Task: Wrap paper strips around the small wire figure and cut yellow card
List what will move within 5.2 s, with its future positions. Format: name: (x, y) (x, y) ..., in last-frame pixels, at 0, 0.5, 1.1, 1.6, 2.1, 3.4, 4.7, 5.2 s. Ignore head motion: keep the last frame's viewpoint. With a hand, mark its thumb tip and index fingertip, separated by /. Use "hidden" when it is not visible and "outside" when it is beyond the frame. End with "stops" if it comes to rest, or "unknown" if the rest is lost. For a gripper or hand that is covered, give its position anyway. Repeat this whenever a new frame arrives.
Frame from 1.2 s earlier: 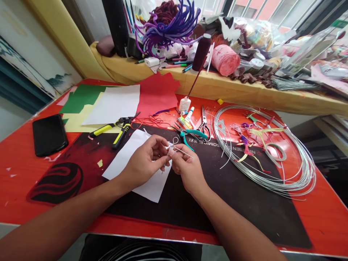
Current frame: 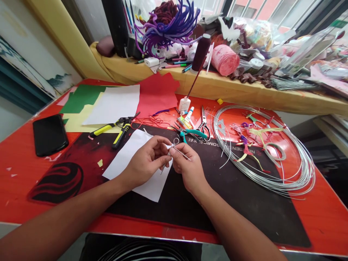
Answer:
left hand: (173, 157)/(170, 146) (175, 158)/(169, 143) (176, 155)/(172, 162) (174, 152)/(171, 158) (174, 150)/(170, 157) (175, 158)/(173, 154) (172, 158)/(172, 148) (173, 159)/(171, 146)
right hand: (170, 149)/(174, 154) (173, 147)/(175, 151) (173, 146)/(172, 148) (173, 146)/(171, 148) (171, 148)/(170, 147) (172, 147)/(174, 148) (171, 147)/(174, 150) (173, 147)/(176, 151)

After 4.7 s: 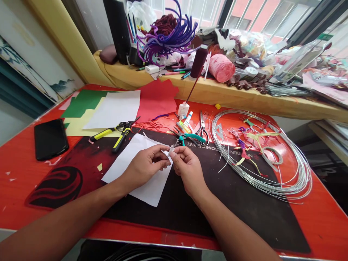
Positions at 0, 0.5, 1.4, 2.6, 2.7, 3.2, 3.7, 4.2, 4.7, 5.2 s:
left hand: (171, 162)/(171, 152) (172, 163)/(171, 150) (172, 162)/(171, 157) (172, 162)/(174, 164) (172, 163)/(174, 163) (172, 162)/(174, 163) (172, 161)/(174, 164) (172, 159)/(168, 147) (171, 159)/(171, 150) (173, 159)/(171, 149)

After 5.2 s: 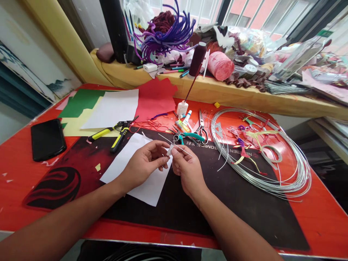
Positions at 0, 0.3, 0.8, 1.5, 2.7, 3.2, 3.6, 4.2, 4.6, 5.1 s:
left hand: (171, 158)/(170, 148) (171, 159)/(170, 148) (171, 159)/(170, 149) (170, 161)/(170, 150) (171, 158)/(167, 152) (172, 156)/(169, 153) (172, 156)/(170, 154) (172, 157)/(169, 156) (171, 155)/(169, 155) (173, 158)/(170, 158)

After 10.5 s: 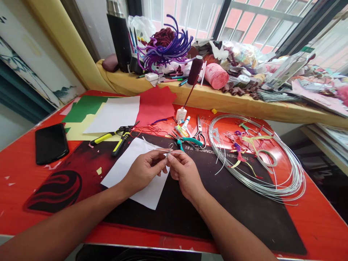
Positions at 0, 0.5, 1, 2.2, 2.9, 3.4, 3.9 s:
left hand: (171, 160)/(173, 155) (171, 161)/(173, 156) (170, 163)/(173, 155) (171, 161)/(172, 154) (171, 161)/(173, 154) (171, 160)/(171, 152) (166, 157)/(169, 148)

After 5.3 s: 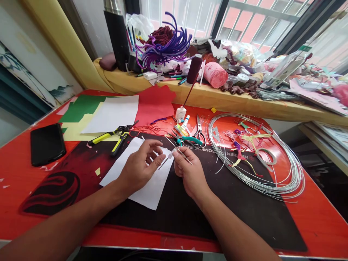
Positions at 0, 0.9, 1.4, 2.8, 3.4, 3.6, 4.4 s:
left hand: (166, 155)/(163, 145) (170, 158)/(167, 166) (170, 162)/(168, 168) (170, 159)/(167, 166) (167, 159)/(167, 168) (169, 158)/(168, 166) (170, 161)/(168, 164)
right hand: (173, 151)/(176, 154) (169, 154)/(173, 157) (166, 157)/(171, 157) (169, 155)/(172, 156) stops

